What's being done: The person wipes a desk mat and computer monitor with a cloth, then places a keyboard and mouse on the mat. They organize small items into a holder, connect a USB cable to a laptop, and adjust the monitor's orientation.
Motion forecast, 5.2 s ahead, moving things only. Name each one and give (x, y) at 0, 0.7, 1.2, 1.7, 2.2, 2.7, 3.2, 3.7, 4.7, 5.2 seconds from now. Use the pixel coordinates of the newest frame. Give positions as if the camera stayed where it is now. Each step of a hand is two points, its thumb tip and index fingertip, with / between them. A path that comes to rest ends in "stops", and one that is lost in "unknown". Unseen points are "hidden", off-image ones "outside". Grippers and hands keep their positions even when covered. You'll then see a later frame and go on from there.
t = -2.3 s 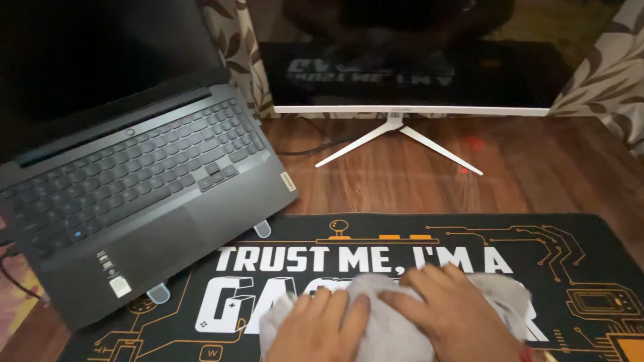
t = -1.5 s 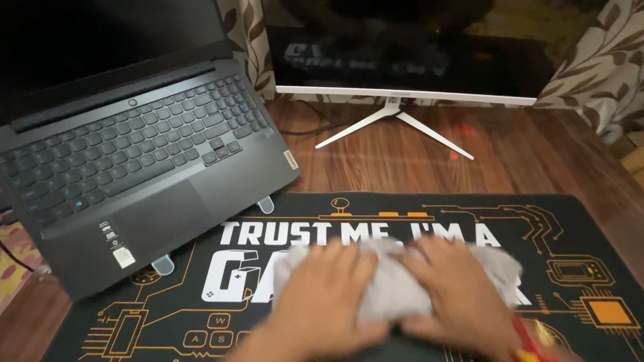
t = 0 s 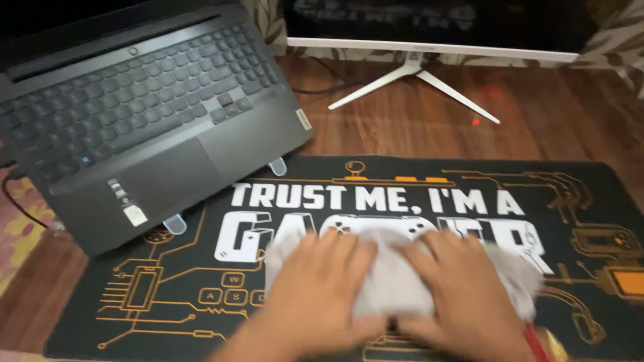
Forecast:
light grey cloth: (397, 277) (319, 233) (312, 238) (382, 327) (377, 194) (402, 232) (455, 315) (445, 176) (581, 316) (565, 186)
left hand: (377, 321)/(365, 252) (310, 265)/(294, 209) (307, 272)/(287, 218) (339, 333)/(350, 298) (371, 217)/(359, 170) (390, 264)/(378, 206) (420, 307)/(429, 281) (441, 193)/(426, 155) (546, 338)/(540, 284) (566, 196)/(556, 157)
right hand: (409, 308)/(402, 250) (324, 271)/(319, 212) (322, 272)/(314, 213) (407, 331)/(384, 301) (378, 225)/(381, 174) (405, 269)/(406, 209) (475, 325)/(454, 289) (446, 198)/(450, 153) outside/(584, 283) (561, 210)/(579, 166)

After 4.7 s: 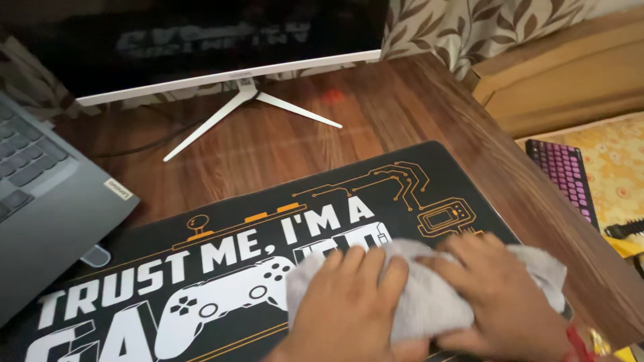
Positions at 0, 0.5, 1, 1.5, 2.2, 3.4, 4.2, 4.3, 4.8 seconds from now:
light grey cloth: (428, 294) (403, 171) (406, 191) (473, 307) (426, 154) (401, 276) (178, 300) (168, 285) (191, 316)
left hand: (404, 327)/(390, 276) (403, 182)/(389, 148) (401, 215)/(389, 170) (437, 305)/(443, 275) (428, 161)/(408, 134) (390, 315)/(370, 253) (174, 349)/(133, 290) (166, 324)/(124, 276) outside/(149, 302)
right hand: (439, 338)/(427, 261) (407, 193)/(412, 149) (412, 219)/(414, 169) (486, 334)/(471, 274) (429, 168)/(431, 135) (404, 318)/(394, 244) (204, 334)/(170, 270) (195, 312)/(163, 257) (220, 352)/(191, 283)

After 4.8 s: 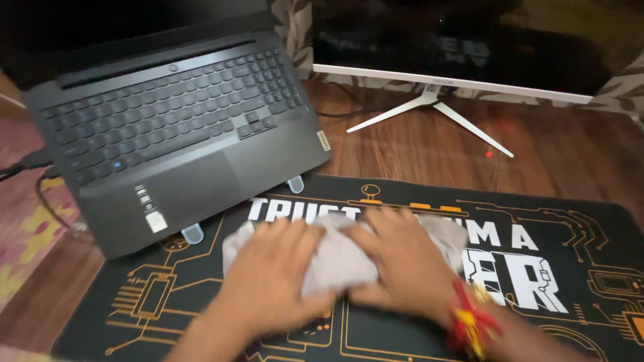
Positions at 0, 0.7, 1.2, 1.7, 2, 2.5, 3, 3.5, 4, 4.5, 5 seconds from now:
light grey cloth: (342, 256) (403, 301) (415, 185) (423, 240) (444, 325) (440, 244) (433, 206) (440, 249) (441, 331) (418, 198) (420, 227)
left hand: (332, 295)/(318, 232) (372, 309)/(375, 287) (415, 197)/(400, 152) (412, 268)/(402, 215) (408, 319)/(416, 290) (432, 272)/(418, 219) (425, 225)/(411, 182) (432, 279)/(419, 223) (407, 328)/(413, 297) (415, 217)/(395, 176) (413, 250)/(393, 205)
right hand: (352, 296)/(345, 232) (425, 317)/(408, 291) (415, 203)/(419, 159) (427, 276)/(428, 217) (460, 329)/(439, 294) (441, 279)/(444, 219) (433, 228)/(436, 185) (440, 284)/(440, 225) (457, 336)/(437, 304) (417, 223)/(420, 177) (421, 256)/(427, 198)

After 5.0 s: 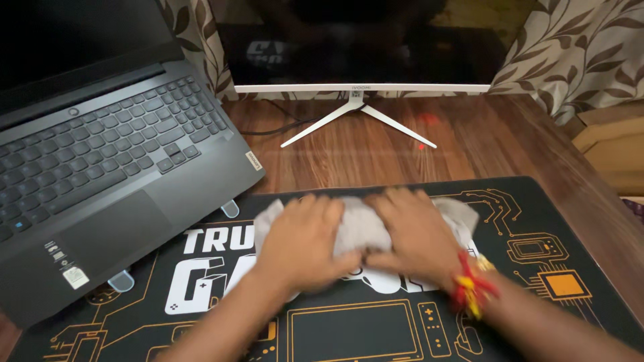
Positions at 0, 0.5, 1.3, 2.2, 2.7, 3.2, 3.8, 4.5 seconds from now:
light grey cloth: (363, 231) (393, 301) (396, 207) (452, 327) (435, 203) (462, 249) (538, 336) (522, 252)
left hand: (359, 256)/(336, 214) (385, 306)/(399, 269) (413, 217)/(404, 181) (469, 331)/(474, 304) (453, 209)/(447, 170) (479, 276)/(474, 228) outside/(574, 321) (538, 273)/(536, 224)
right hand: (368, 259)/(368, 202) (429, 335)/(428, 269) (411, 226)/(427, 191) outside/(501, 312) (449, 218)/(462, 177) (484, 274)/(504, 236) outside/(596, 327) (541, 275)/(566, 239)

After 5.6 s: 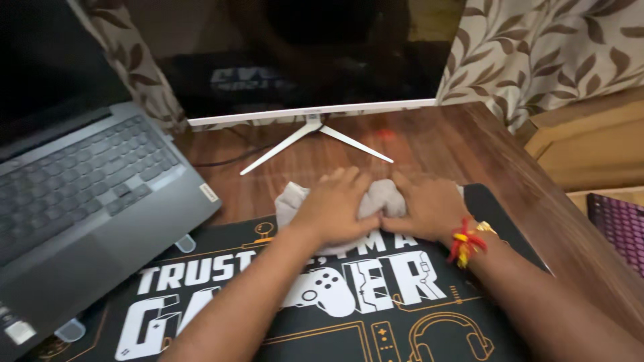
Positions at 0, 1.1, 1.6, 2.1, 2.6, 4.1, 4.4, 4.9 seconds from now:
light grey cloth: (367, 206) (280, 229) (273, 325) (137, 350) outside outside outside outside
left hand: (379, 219)/(369, 180) (286, 241)/(276, 206) (286, 358)/(271, 297) outside/(130, 316) outside/(160, 358) outside outside outside
right hand: (380, 220)/(391, 180) (297, 245)/(310, 204) (317, 337)/(312, 283) (186, 348)/(183, 286) (229, 341)/(222, 325) outside outside outside

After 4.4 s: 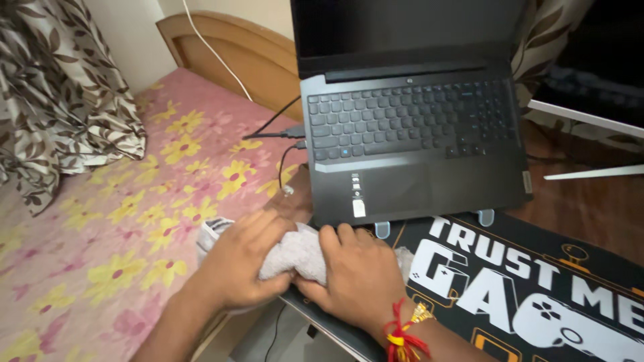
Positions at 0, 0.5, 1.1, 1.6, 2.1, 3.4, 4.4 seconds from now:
light grey cloth: (297, 259) (305, 266) (423, 317) outside outside outside outside
left hand: (287, 278)/(292, 234) (299, 289)/(301, 242) (420, 353)/(429, 293) outside outside outside outside/(553, 359)
right hand: (295, 281)/(327, 248) (307, 290)/(333, 254) (439, 361)/(466, 313) outside outside outside outside

